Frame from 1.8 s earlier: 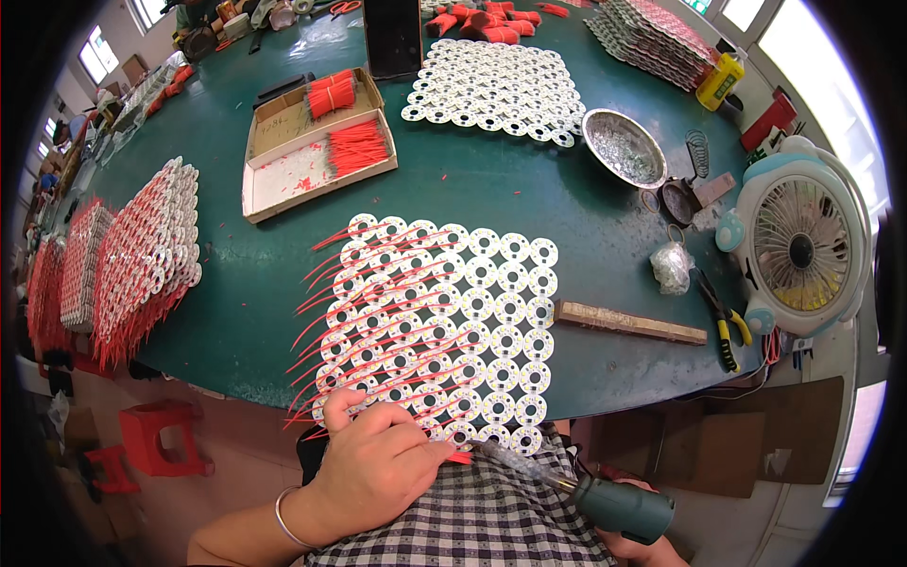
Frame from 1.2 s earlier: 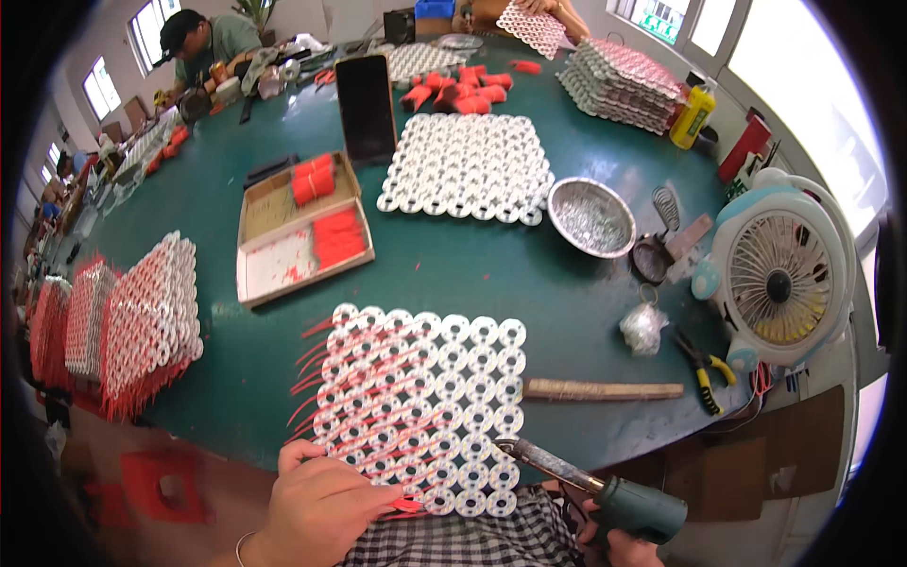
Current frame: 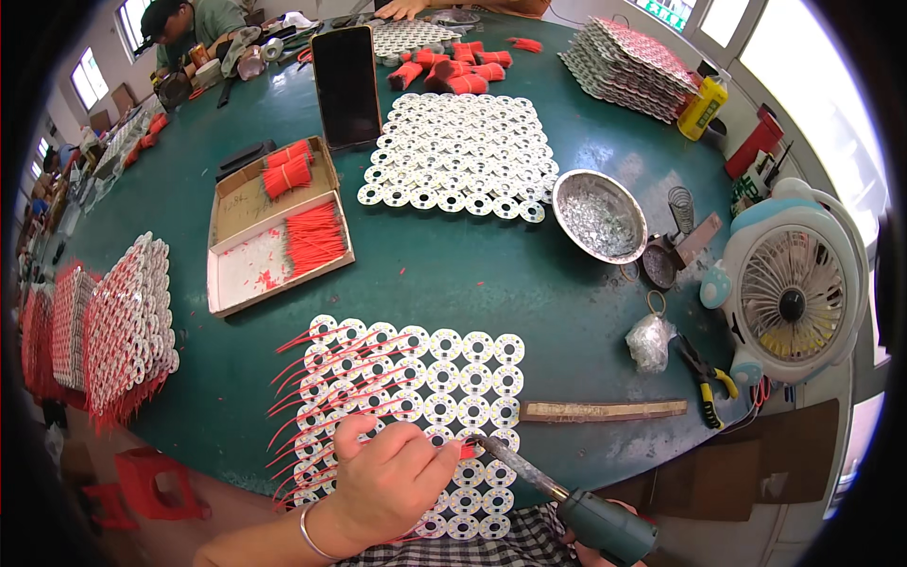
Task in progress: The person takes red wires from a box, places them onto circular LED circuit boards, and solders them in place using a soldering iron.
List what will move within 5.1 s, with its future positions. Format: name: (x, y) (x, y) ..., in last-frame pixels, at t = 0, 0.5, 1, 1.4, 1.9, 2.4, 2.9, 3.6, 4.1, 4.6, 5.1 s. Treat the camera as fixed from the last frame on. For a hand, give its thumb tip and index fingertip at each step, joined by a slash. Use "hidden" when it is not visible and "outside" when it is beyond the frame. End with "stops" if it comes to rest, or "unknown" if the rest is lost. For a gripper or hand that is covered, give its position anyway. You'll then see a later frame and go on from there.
soldering iron with green handle: (571, 506) (586, 504) (585, 508) (574, 511) (573, 513) (588, 504) (581, 504) (599, 497) (587, 522) (573, 521) (575, 521)
small bunch of red wires: (465, 451) (464, 450) (469, 457) (467, 454) (467, 452) (478, 480) (469, 452) (465, 454) (462, 475) stops
left hand: (444, 461)/(449, 454) (445, 460)/(450, 452) (444, 465)/(453, 457) (444, 467)/(453, 456) (443, 465)/(452, 454) (442, 493)/(457, 479) (445, 467)/(457, 453) (444, 468)/(452, 456) (435, 490)/(448, 478) stops
right hand: (564, 532)/(572, 506) (567, 536)/(584, 498) (572, 539)/(587, 511) (564, 541)/(578, 513) (564, 542)/(576, 510) (570, 535)/(577, 511) (567, 537)/(579, 510) (565, 544)/(581, 507) (560, 555)/(574, 521) stops

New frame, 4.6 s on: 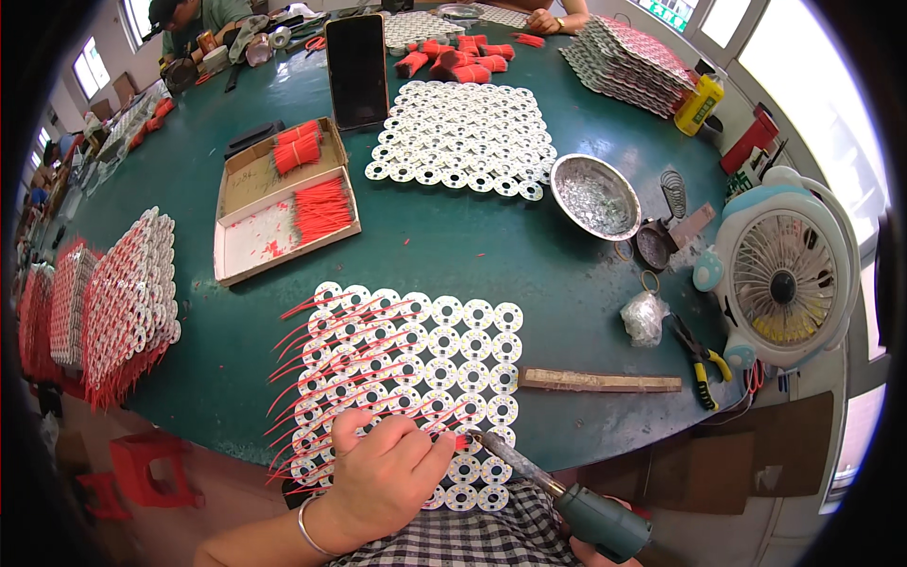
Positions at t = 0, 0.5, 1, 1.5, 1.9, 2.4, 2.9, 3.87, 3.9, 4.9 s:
soldering iron with green handle: (570, 500) (571, 500) (567, 499) (590, 493) (581, 503) (580, 499) (568, 509) (575, 515) (575, 516) (588, 512)
small bunch of red wires: (459, 442) (463, 442) (460, 439) (460, 439) (465, 450) (466, 459) (467, 459) (459, 475) stops
left hand: (436, 457)/(447, 441) (437, 457)/(450, 442) (436, 455)/(449, 441) (434, 454)/(448, 441) (440, 461)/(455, 449) (444, 463)/(457, 452) (445, 464)/(457, 456) (433, 483)/(447, 473) stops
right hand: (559, 534)/(577, 498) (562, 532)/(576, 498) (559, 533)/(575, 498) (555, 537)/(565, 510) (562, 541)/(577, 508) (563, 539)/(587, 502) (558, 540)/(575, 505) (563, 544)/(575, 514) (562, 545)/(576, 514) (569, 551)/(580, 520)

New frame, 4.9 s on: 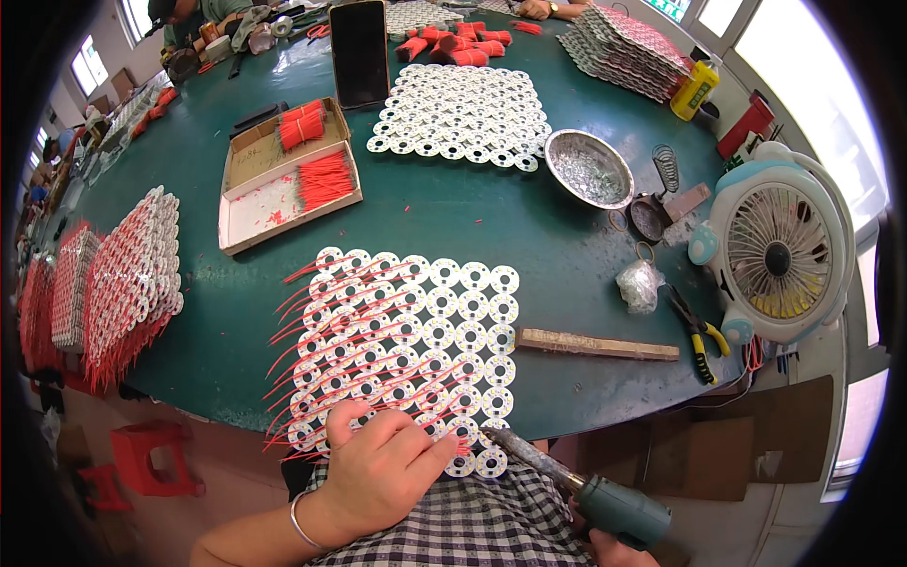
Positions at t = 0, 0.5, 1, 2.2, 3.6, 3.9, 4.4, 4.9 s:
soldering iron with green handle: (588, 490) (575, 497) (595, 491) (567, 506) (580, 507) (570, 515) (617, 474) (606, 455)
small bunch of red wires: (461, 449) (460, 451) (452, 450) (456, 469) (459, 478) (456, 480) (424, 488) (485, 387)
left hand: (437, 453)/(448, 446) (439, 455)/(449, 449) (427, 461)/(438, 452) (436, 476)/(445, 465) (438, 481)/(446, 472) (438, 483)/(444, 474) (398, 492)/(412, 481) (459, 395)/(472, 382)
right hand: (569, 531)/(580, 499) (562, 531)/(581, 493) (564, 529)/(573, 503) (561, 537)/(574, 502) (573, 539)/(591, 501) (570, 541)/(579, 509) (599, 517)/(589, 480) (580, 493)/(587, 455)

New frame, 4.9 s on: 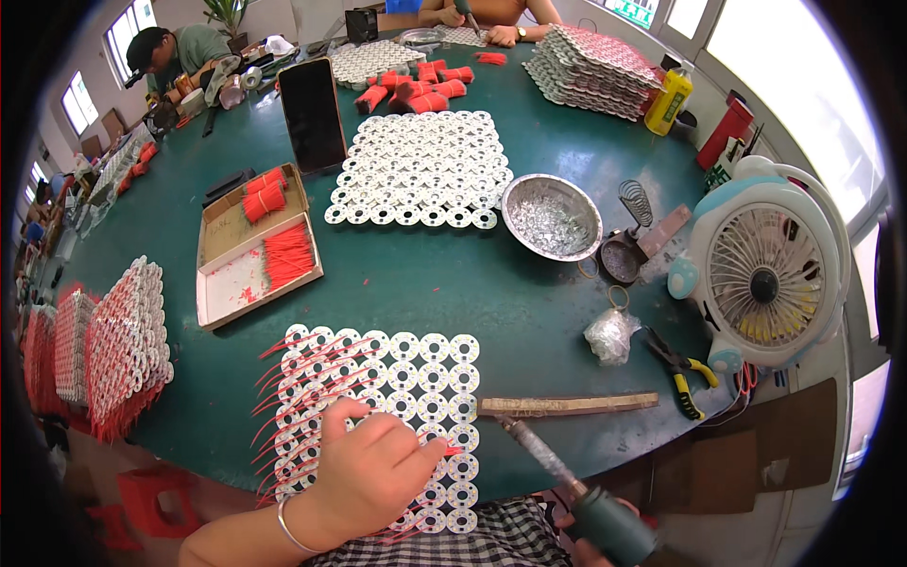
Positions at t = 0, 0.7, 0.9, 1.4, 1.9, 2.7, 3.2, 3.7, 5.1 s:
soldering iron with green handle: (587, 499) (566, 506) (565, 505) (590, 500) (574, 497) (593, 496) (582, 502) (574, 504) (574, 519)
small bunch of red wires: (451, 451) (458, 448) (460, 449) (457, 446) (463, 456) (461, 453) (469, 462) (468, 461) (455, 471)
left hand: (427, 459)/(438, 447) (439, 457)/(446, 448) (435, 459)/(448, 448) (435, 458)/(448, 447) (446, 461)/(453, 450) (445, 460)/(452, 449) (454, 468)/(459, 455) (455, 468)/(460, 456) (439, 483)/(449, 475)
right hand: (562, 537)/(567, 500) (553, 537)/(564, 506) (553, 538)/(566, 507) (555, 542)/(569, 510) (557, 529)/(558, 509) (567, 534)/(567, 508) (558, 540)/(567, 510) (564, 536)/(573, 507) (561, 551)/(572, 520)

